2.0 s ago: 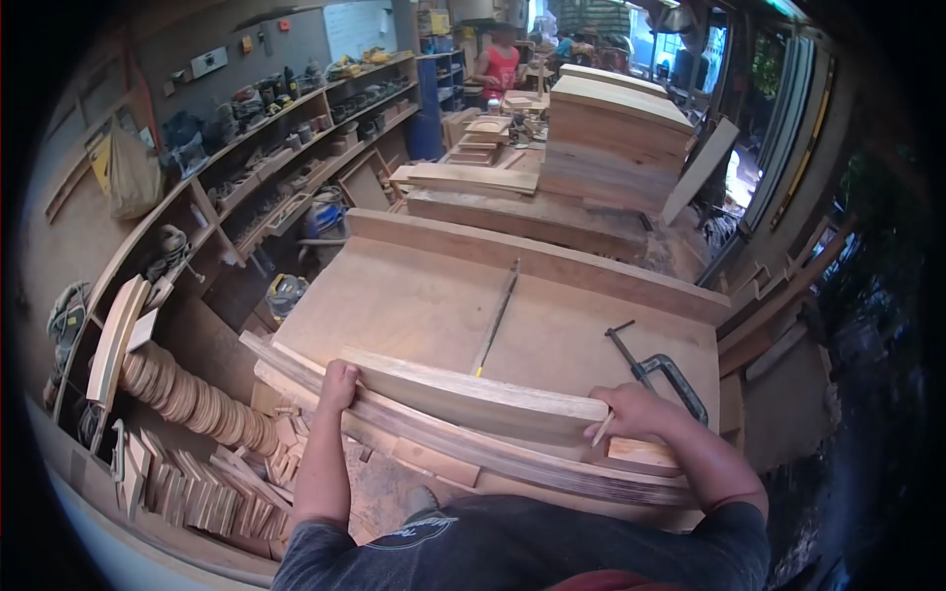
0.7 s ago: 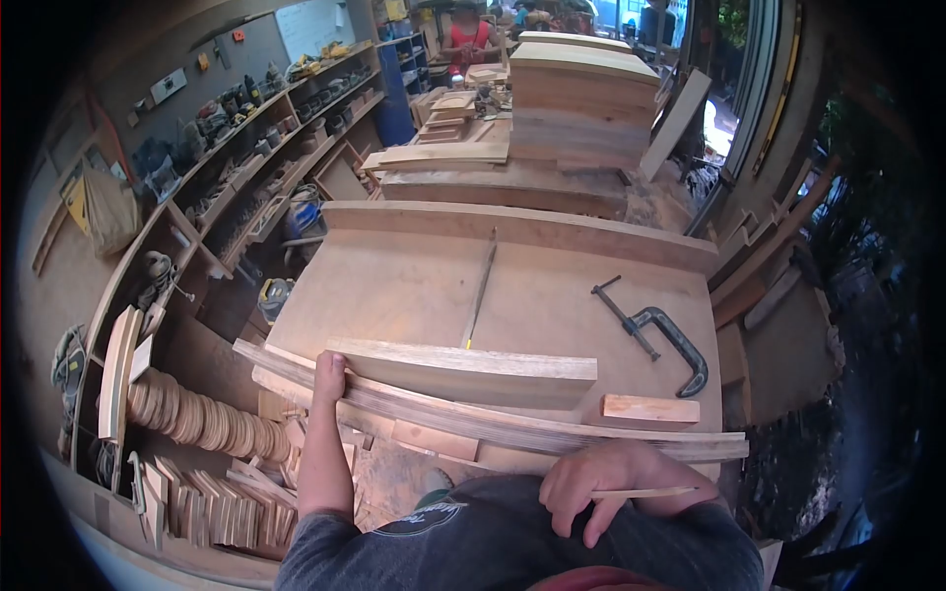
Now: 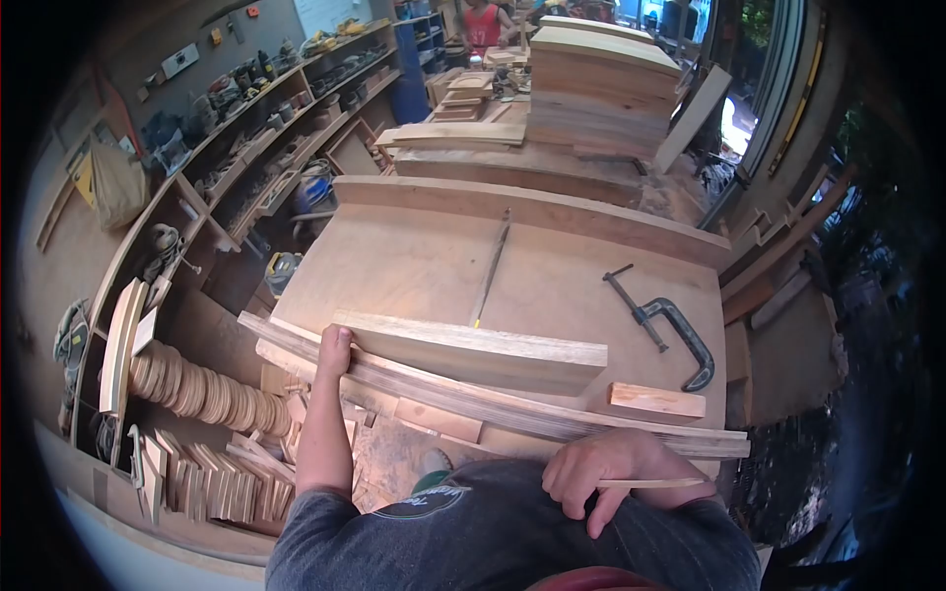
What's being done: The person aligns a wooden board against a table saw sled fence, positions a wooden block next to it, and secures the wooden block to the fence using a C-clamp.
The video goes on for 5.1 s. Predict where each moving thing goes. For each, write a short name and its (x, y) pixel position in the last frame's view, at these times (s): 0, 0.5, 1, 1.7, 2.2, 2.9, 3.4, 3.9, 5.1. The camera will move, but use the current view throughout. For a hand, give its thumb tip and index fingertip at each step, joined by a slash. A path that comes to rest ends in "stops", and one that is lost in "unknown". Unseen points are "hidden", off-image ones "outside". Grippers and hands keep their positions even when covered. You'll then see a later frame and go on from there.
wooden pencil: (650, 483) (652, 482) (651, 479) (534, 441) (553, 419) (550, 407) (542, 397) stops
left hand: (343, 324)/(350, 334) (343, 324)/(349, 332) (345, 325)/(348, 334) (351, 326)/(355, 331) (359, 329)/(361, 317) stops
right hand: (595, 532)/(576, 522) (592, 536)/(577, 521) (594, 530)/(578, 517) (505, 406)/(503, 404) (534, 377)/(532, 381) stops

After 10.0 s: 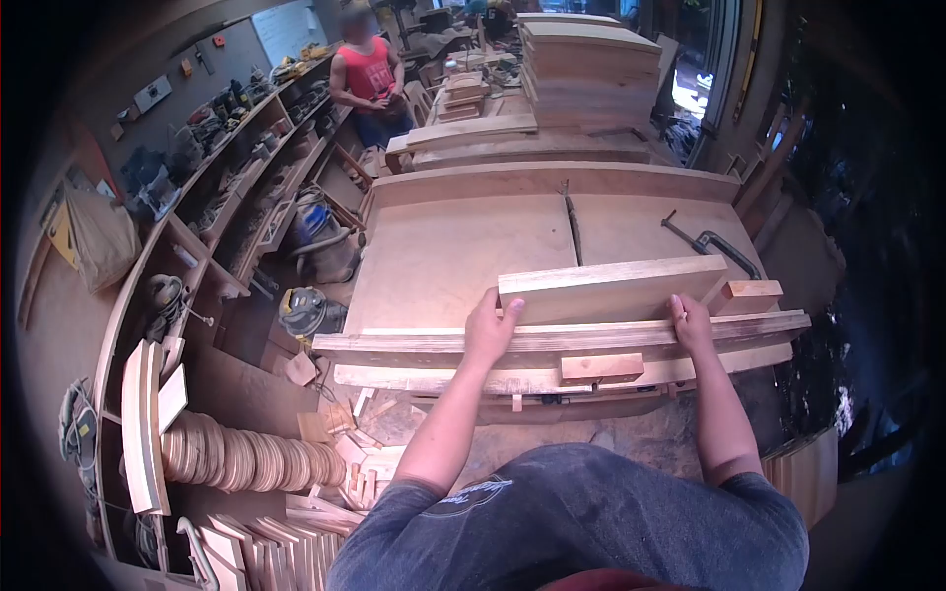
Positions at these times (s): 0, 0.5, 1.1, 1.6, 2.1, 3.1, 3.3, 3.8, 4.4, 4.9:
wooden pencil: (683, 310) (683, 308) (681, 310) (680, 314) (683, 313) (697, 317) (745, 306) (700, 224) (681, 213) (679, 228)
left hand: (522, 295)/(506, 290) (522, 296)/(506, 288) (522, 297)/(507, 290) (520, 296)/(507, 291) (519, 297)/(506, 289) (521, 294)/(508, 289) (517, 293)/(503, 288) (491, 275)/(491, 287) (492, 275)/(489, 295) (520, 276)/(505, 289)
right hand: (674, 293)/(672, 301) (675, 293)/(673, 301) (675, 294)/(673, 301) (675, 294)/(673, 301) (675, 294)/(672, 302) (687, 295)/(679, 300) (734, 274)/(725, 272) (697, 231)/(687, 227) (687, 230)/(678, 234) (674, 240)/(671, 252)

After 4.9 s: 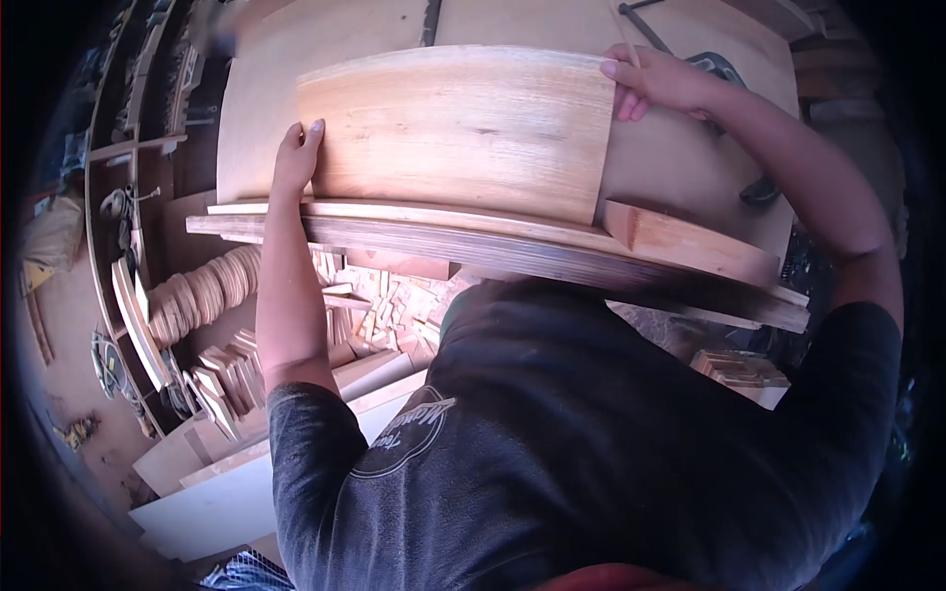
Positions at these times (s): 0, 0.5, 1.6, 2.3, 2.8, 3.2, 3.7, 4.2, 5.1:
wide light wooden board: (458, 130) (453, 135) (465, 132) (462, 134) (453, 142) (443, 149) (451, 143) (448, 143) (394, 98)
wooden pencil: (625, 38) (609, 64) (615, 57) (622, 67) (618, 78) (620, 73) (620, 73) (613, 75) (671, 105)
left hand: (322, 117)/(318, 129) (328, 125)/(314, 125) (425, 187)/(414, 181) (445, 204)/(425, 201) (428, 213)/(415, 216) (305, 170)/(305, 175) (319, 170)/(315, 187) (306, 121)/(321, 135) (223, 148)/(253, 123)
right hand: (599, 59)/(600, 74) (591, 71)/(594, 79) (597, 73)/(589, 73) (599, 81)/(591, 69) (594, 92)/(583, 87) (597, 93)/(585, 86) (600, 92)/(589, 85) (595, 86)/(584, 79) (603, 57)/(591, 17)

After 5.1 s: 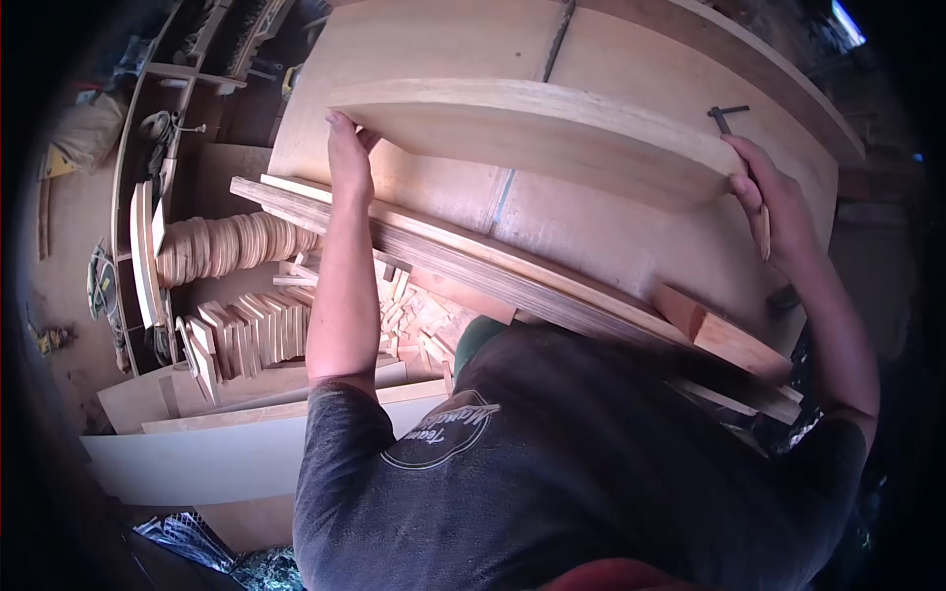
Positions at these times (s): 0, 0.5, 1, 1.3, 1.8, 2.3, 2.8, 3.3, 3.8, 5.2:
wide light wooden board: (544, 136) (572, 132) (578, 127) (575, 127) (578, 125) (582, 123) (588, 135) (565, 198) (568, 200) (601, 208)
wooden pencil: (764, 229) (803, 190) (798, 168) (798, 176) (797, 172) (796, 167) (799, 170) (740, 165) (717, 172) (752, 178)
left hand: (329, 108)/(360, 95) (373, 74)/(387, 89) (434, 166)/(423, 180) (408, 185)/(393, 198) (429, 192)/(416, 201) (425, 168)/(429, 182) (409, 91)/(427, 102) (429, 133)/(417, 153) (450, 163)/(422, 157) (487, 190)/(457, 161)
right hand: (731, 175)/(727, 135) (772, 147)/(754, 127) (767, 136)/(755, 111) (767, 142)/(756, 113) unknown

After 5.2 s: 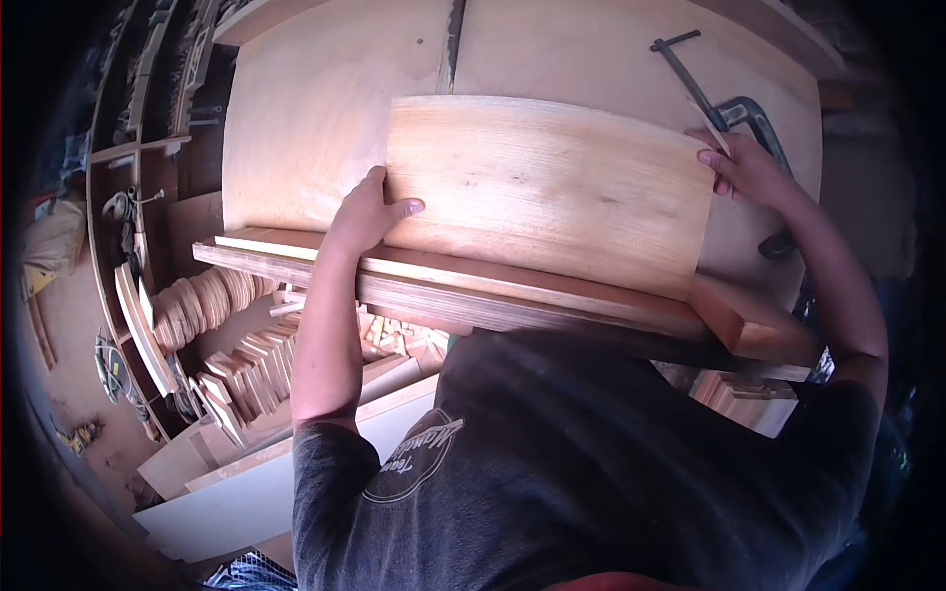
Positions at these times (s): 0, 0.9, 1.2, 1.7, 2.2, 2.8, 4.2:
wide light wooden board: (547, 189) (551, 178) (550, 179) (596, 196) (593, 198) (555, 205) (582, 201)
small reddish wooden block: (751, 322) (751, 322) (736, 322) (752, 328) (754, 329) (760, 357) (775, 247)
wooden pencil: (712, 129) hidden hidden hidden hidden (731, 35) (731, 35)
left hand: (419, 201)/(385, 177) (417, 202)/(386, 171) (431, 180)/(397, 152) (506, 167)/(481, 99) (593, 181)/(592, 103) (378, 315)/(351, 247) (449, 164)/(425, 150)
right hand: (702, 150)/(688, 135) (777, 284)/(763, 205) (775, 374)/(770, 315) (781, 385)/(780, 317) (772, 389)/(781, 309) (619, 360)/(653, 297) (770, 235)/(796, 187)

